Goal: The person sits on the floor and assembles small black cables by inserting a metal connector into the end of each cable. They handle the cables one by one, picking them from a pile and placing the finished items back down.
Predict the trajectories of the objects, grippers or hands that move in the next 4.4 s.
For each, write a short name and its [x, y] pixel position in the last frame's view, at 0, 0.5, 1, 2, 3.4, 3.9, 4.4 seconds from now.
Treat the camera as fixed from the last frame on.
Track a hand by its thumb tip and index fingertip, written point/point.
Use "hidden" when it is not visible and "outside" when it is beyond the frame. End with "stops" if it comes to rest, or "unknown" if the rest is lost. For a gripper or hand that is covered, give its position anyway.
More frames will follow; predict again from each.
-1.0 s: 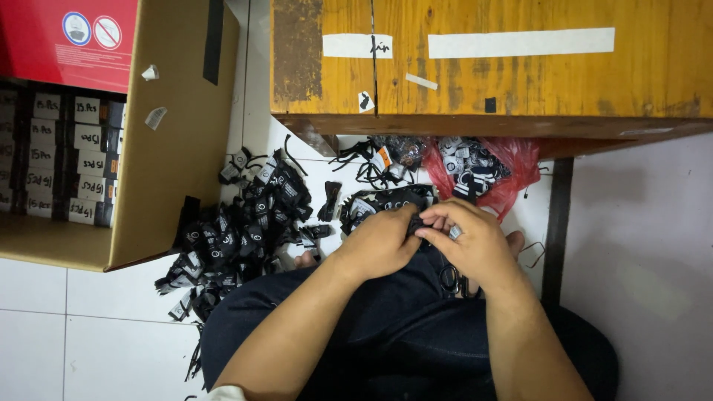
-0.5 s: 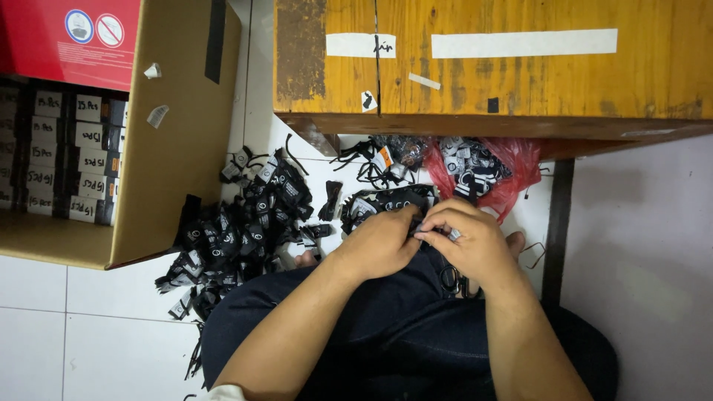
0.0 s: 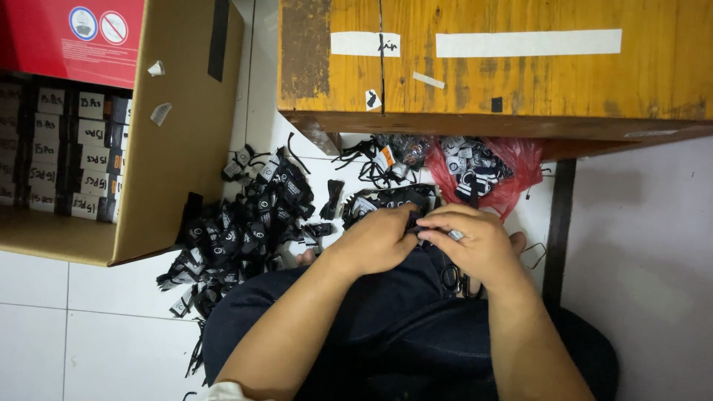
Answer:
small black tag with orange logo: [413, 224] [414, 225] [412, 227] [416, 233] [428, 233] [430, 236] [429, 214]
left hand: [414, 235]/[414, 213] [415, 239]/[412, 218] [414, 241]/[412, 218] [413, 246]/[415, 221] [421, 235]/[427, 243] [422, 235]/[430, 239] [416, 214]/[428, 197]
right hand: [424, 234]/[420, 225] [420, 233]/[417, 219] [420, 234]/[419, 229] [423, 236]/[423, 231] [427, 236]/[430, 232] [428, 235]/[431, 233] [454, 214]/[459, 205]

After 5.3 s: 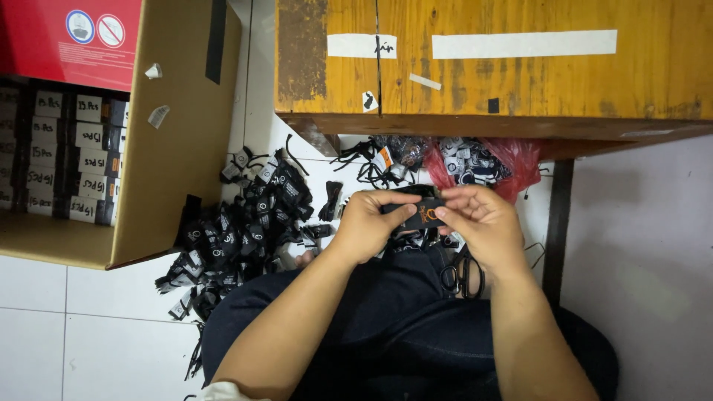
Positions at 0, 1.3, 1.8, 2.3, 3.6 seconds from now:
small black tag with orange logo: [419, 214] [427, 211] [433, 228] [414, 199] [402, 200]
left hand: [410, 212]/[415, 200] [420, 214]/[425, 205] [420, 251]/[432, 246] [414, 211]/[418, 198] [405, 210]/[403, 198]
right hand: [438, 211]/[445, 194] [440, 213]/[443, 198] [436, 230]/[436, 216] [430, 208]/[430, 197] [406, 215]/[408, 211]

